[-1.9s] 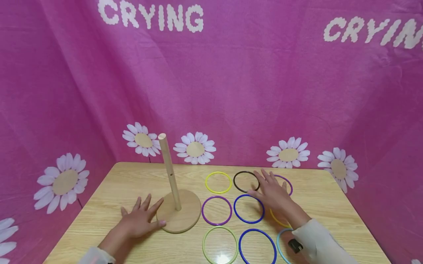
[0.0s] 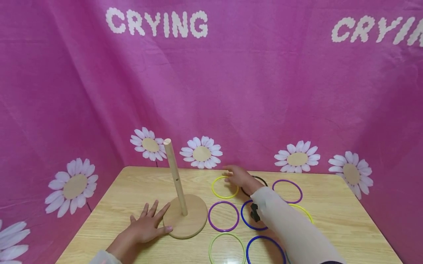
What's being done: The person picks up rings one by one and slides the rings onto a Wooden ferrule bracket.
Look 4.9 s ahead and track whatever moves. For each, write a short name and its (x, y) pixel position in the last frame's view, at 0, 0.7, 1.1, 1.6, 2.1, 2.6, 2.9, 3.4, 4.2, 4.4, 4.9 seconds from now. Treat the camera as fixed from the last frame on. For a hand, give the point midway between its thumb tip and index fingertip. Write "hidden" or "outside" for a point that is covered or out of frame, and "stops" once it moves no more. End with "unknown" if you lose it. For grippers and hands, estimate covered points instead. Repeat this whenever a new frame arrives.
yellow plastic ring: (225, 187) (225, 187) (224, 187) (224, 187) (223, 184) (218, 177) (215, 173) (208, 162) (193, 136) (187, 137) (180, 149)
right hand: (226, 172) (226, 175) (227, 175) (228, 175) (229, 172) (224, 166) (220, 161) (214, 150) (200, 124) (195, 125) (189, 135)

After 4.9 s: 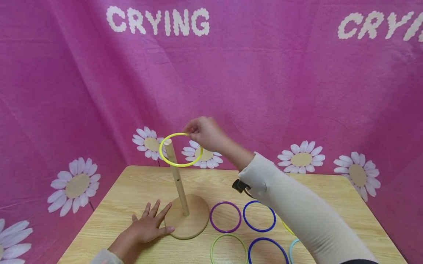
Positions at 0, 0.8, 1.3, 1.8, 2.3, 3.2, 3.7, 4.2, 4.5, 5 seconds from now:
yellow plastic ring: (181, 150) (182, 173) (184, 185) (189, 195) (191, 200) (191, 203) (191, 206) stops
right hand: (191, 135) (191, 157) (194, 169) (199, 179) (201, 184) (203, 188) (203, 191) (203, 192) stops

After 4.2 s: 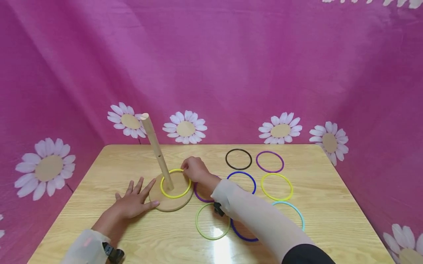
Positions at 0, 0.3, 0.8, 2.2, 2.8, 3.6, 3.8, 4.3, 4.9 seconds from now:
black plastic ring: (239, 159) (239, 159) (239, 159) (239, 159) (239, 160) (236, 159) (235, 158) (228, 155) (211, 151)
right hand: (188, 169) (187, 170) (186, 171) (233, 146) (241, 148) (242, 149) (242, 148) (236, 146) (220, 140)

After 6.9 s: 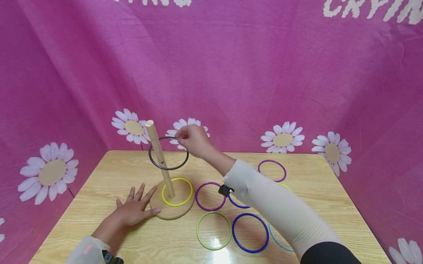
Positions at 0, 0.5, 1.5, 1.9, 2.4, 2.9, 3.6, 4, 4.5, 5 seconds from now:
black plastic ring: (169, 153) (173, 173) (177, 189) stops
right hand: (182, 139) (186, 158) (192, 175) (190, 177) (193, 175) (205, 168) (235, 160) (256, 159) (273, 159) (278, 162)

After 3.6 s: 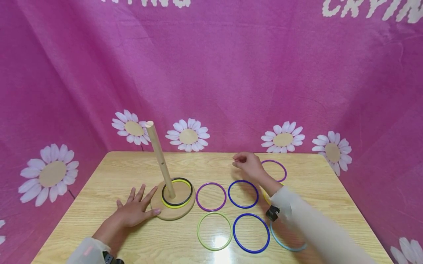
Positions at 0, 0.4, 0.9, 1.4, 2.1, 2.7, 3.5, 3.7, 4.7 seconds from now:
purple plastic ring: (273, 171) (273, 171) (273, 171) (272, 171) (271, 170) (270, 167) (254, 163) (247, 160) (212, 147)
right hand: (235, 160) (256, 159) (273, 159) (278, 162) (277, 163) (278, 162) (263, 156) (256, 154) (222, 138)

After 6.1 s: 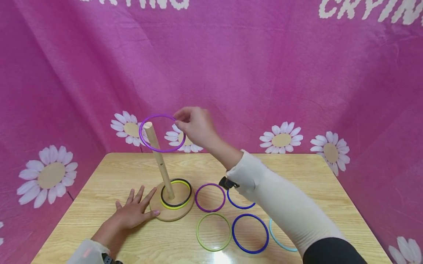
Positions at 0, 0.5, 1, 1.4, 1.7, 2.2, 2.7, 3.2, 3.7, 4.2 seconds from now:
purple plastic ring: (163, 133) (168, 148) (174, 165) (177, 177) (177, 183) (176, 190) stops
right hand: (180, 122) (184, 137) (189, 152) (191, 163) (191, 170) (191, 177) (191, 179) (192, 179) (200, 174) (212, 177)

